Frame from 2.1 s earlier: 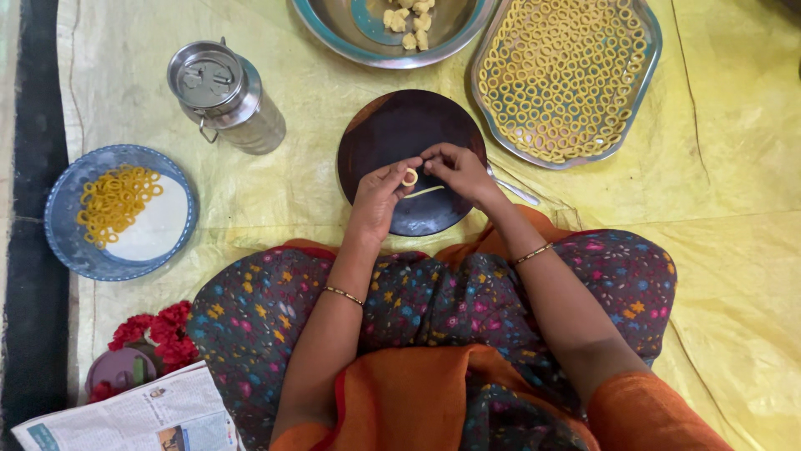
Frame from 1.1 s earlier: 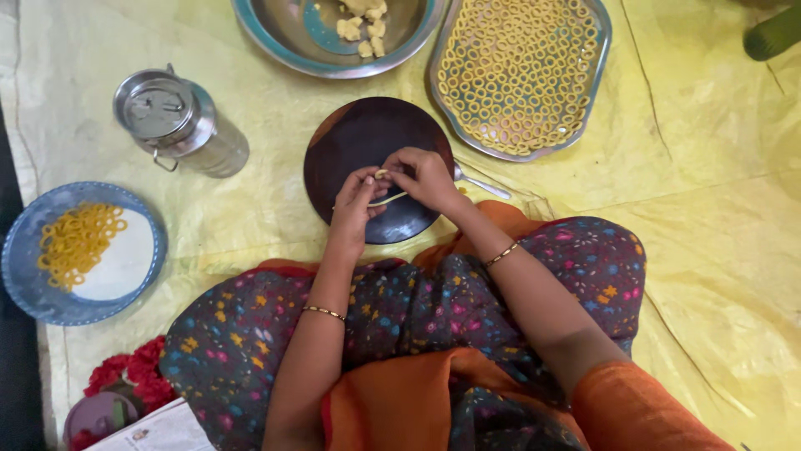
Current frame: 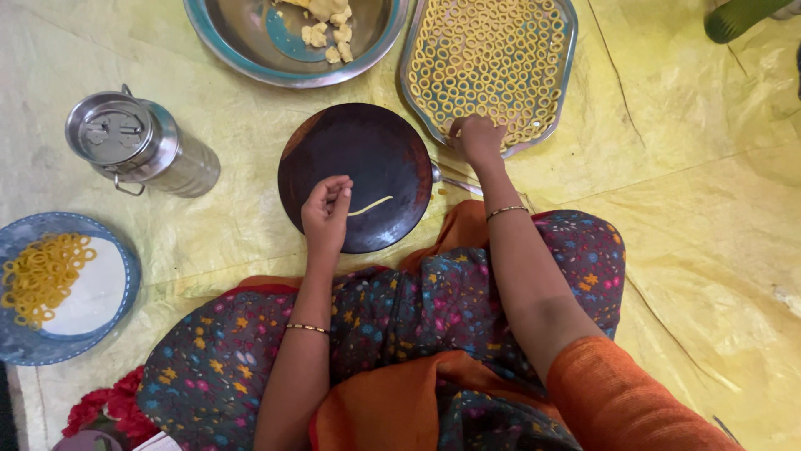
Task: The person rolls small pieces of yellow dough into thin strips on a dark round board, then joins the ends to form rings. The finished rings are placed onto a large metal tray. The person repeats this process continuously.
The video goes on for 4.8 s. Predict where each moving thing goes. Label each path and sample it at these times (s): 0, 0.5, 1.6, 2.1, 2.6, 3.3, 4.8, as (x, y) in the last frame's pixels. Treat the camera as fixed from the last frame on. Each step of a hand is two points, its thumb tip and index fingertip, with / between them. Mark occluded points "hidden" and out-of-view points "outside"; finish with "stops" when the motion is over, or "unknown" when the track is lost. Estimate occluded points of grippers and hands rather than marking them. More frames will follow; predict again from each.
thin yellow dough strip: (369, 207) (369, 207) (352, 212) (347, 201) (351, 178) (345, 182) (334, 224)
left hand: (347, 189)/(347, 178) (336, 188)/(336, 179) (317, 191)/(314, 185) (353, 207)/(343, 190) (348, 189)/(348, 190) (345, 185)/(348, 182) (345, 196)/(347, 198)
right hand: (451, 144)/(454, 138) (464, 142)/(453, 138) (387, 196)/(384, 194) (371, 188)/(368, 181) (375, 173)/(373, 168) (358, 189)/(355, 182) (359, 201)/(356, 194)

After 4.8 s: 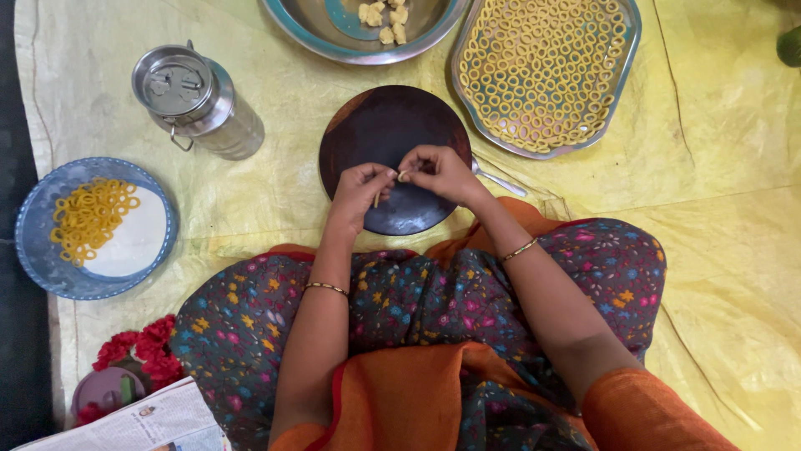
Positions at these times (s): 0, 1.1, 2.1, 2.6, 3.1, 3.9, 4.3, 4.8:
thin yellow dough strip: (377, 199) hidden (382, 184) stops
small yellow dough ring: (403, 175) (401, 171) (391, 164) (391, 162) (389, 163) (396, 161) (410, 166) (497, 105)
left hand: (391, 173)/(393, 177) (396, 169)/(392, 166) (386, 165)/(391, 164) (379, 163)/(388, 162) (380, 162)/(390, 161) (398, 170)/(393, 161) (412, 177)/(405, 164) (382, 169)/(381, 162)
right hand: (405, 180)/(403, 173) (409, 171)/(403, 151) (412, 157)/(408, 146) (412, 159)/(408, 149) (411, 162)/(406, 151) (413, 151)/(405, 160) (415, 158)/(413, 152) (492, 113)/(494, 103)

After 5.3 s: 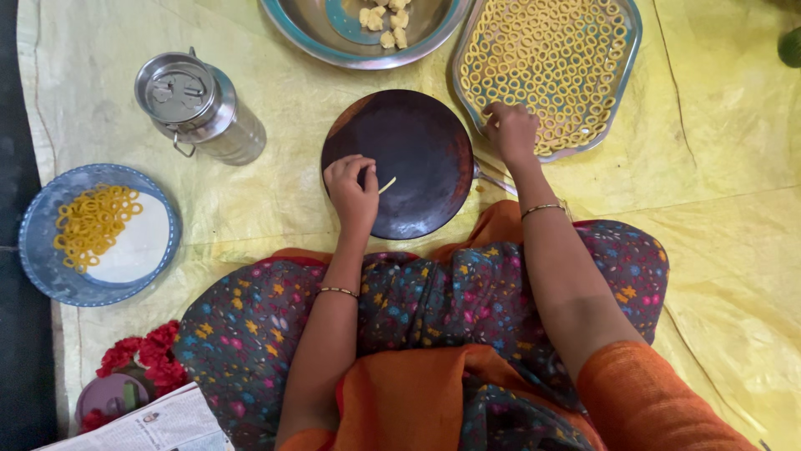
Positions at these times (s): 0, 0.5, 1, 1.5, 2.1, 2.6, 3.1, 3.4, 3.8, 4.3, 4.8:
left hand: (372, 169)/(372, 164) (351, 161)/(351, 158) (334, 159)/(337, 156) (341, 158)/(343, 155) stops
right hand: (490, 124)/(486, 114) (493, 122)/(491, 115) (509, 116)/(507, 111) (503, 105)/(497, 99) (496, 111)/(498, 104) (491, 128)/(495, 120) (492, 120)/(491, 120) (486, 116)/(493, 120) (491, 118)/(491, 122) (486, 107)/(492, 127) (482, 112)/(490, 130)

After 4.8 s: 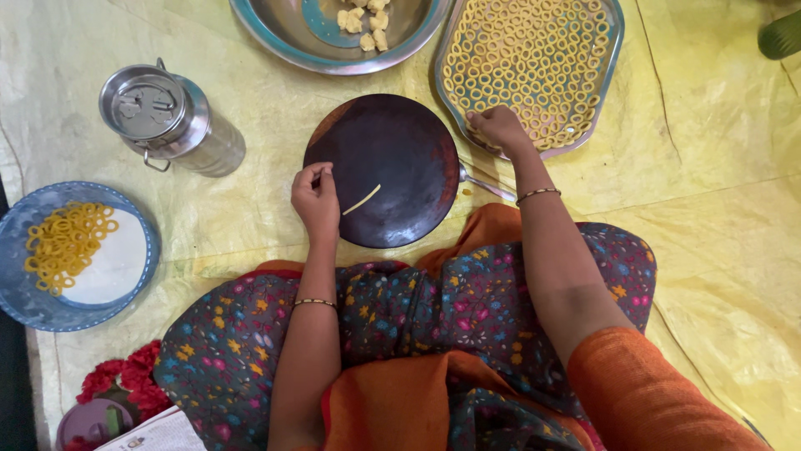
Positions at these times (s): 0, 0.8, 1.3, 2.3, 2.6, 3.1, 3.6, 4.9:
thin yellow dough strip: (363, 202) (363, 202) (358, 199) (358, 200) (367, 194) (370, 194) (364, 185) (371, 184)
left hand: (326, 170)/(330, 166) (313, 170)/(316, 166) (321, 178)/(323, 174) (328, 184)/(328, 179) (381, 220)/(354, 188) (400, 226)/(357, 191) (388, 207)/(344, 174) (371, 184)/(366, 177)
right hand: (467, 114)/(477, 131) (449, 117)/(450, 112) (382, 196)/(371, 183) (378, 220)/(378, 182) (383, 192)/(389, 170) (389, 172)/(392, 158) stops

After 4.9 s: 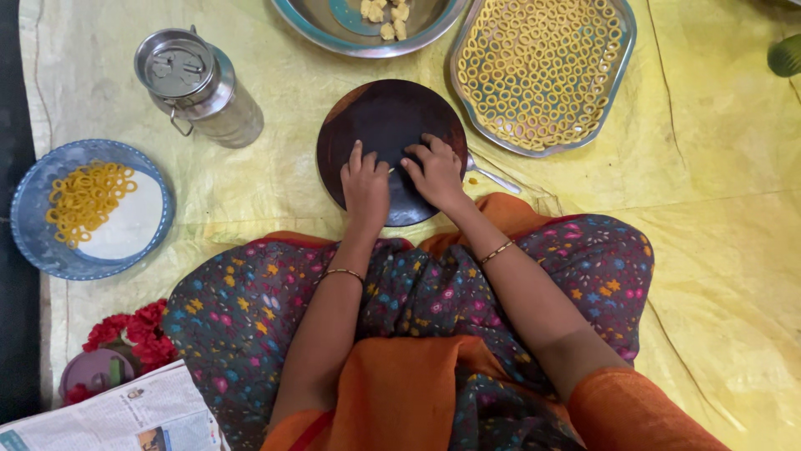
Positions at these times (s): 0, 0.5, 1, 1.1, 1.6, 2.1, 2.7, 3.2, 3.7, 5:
left hand: (388, 171)/(385, 164) (366, 153)/(365, 145) (366, 150)/(370, 143) (370, 152)/(373, 144) (386, 158)/(382, 151) (387, 154)/(390, 151) (391, 158)/(393, 155) (393, 165)/(396, 171) (392, 163)/(396, 171) (386, 157)/(397, 159)
right hand: (404, 162)/(409, 150) (388, 191)/(382, 182) (404, 156)/(396, 148) (403, 156)/(397, 147) (403, 153)/(403, 145) (400, 160)/(398, 154) (401, 163)/(400, 158) (400, 166)/(399, 159) (410, 161)/(399, 155) (415, 149)/(410, 136)

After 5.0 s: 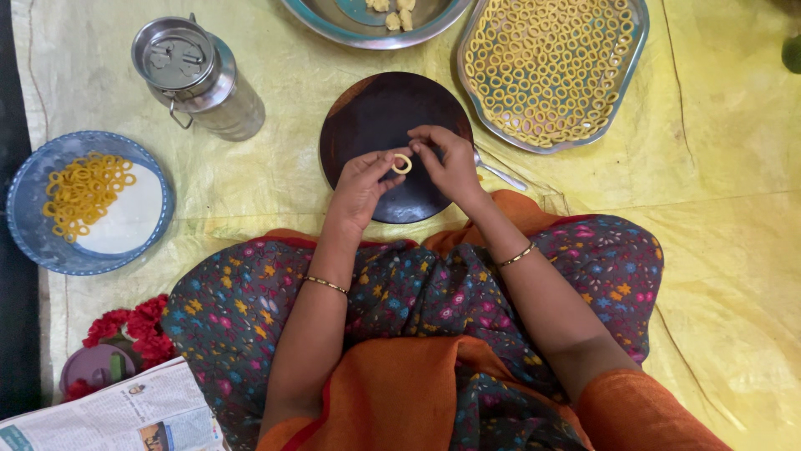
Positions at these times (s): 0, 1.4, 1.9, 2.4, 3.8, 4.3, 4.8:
left hand: (389, 155)/(401, 156) (374, 146)/(388, 155) (391, 162)/(394, 151) (396, 161)/(395, 156) (398, 163)/(400, 157) (385, 153)/(392, 159) (391, 159)/(397, 158)
right hand: (419, 147)/(414, 133) (422, 160)/(395, 149) (419, 152)/(406, 130) (412, 155)/(404, 142) (414, 151)/(405, 140) (412, 155)/(402, 137) (412, 159)/(395, 144)

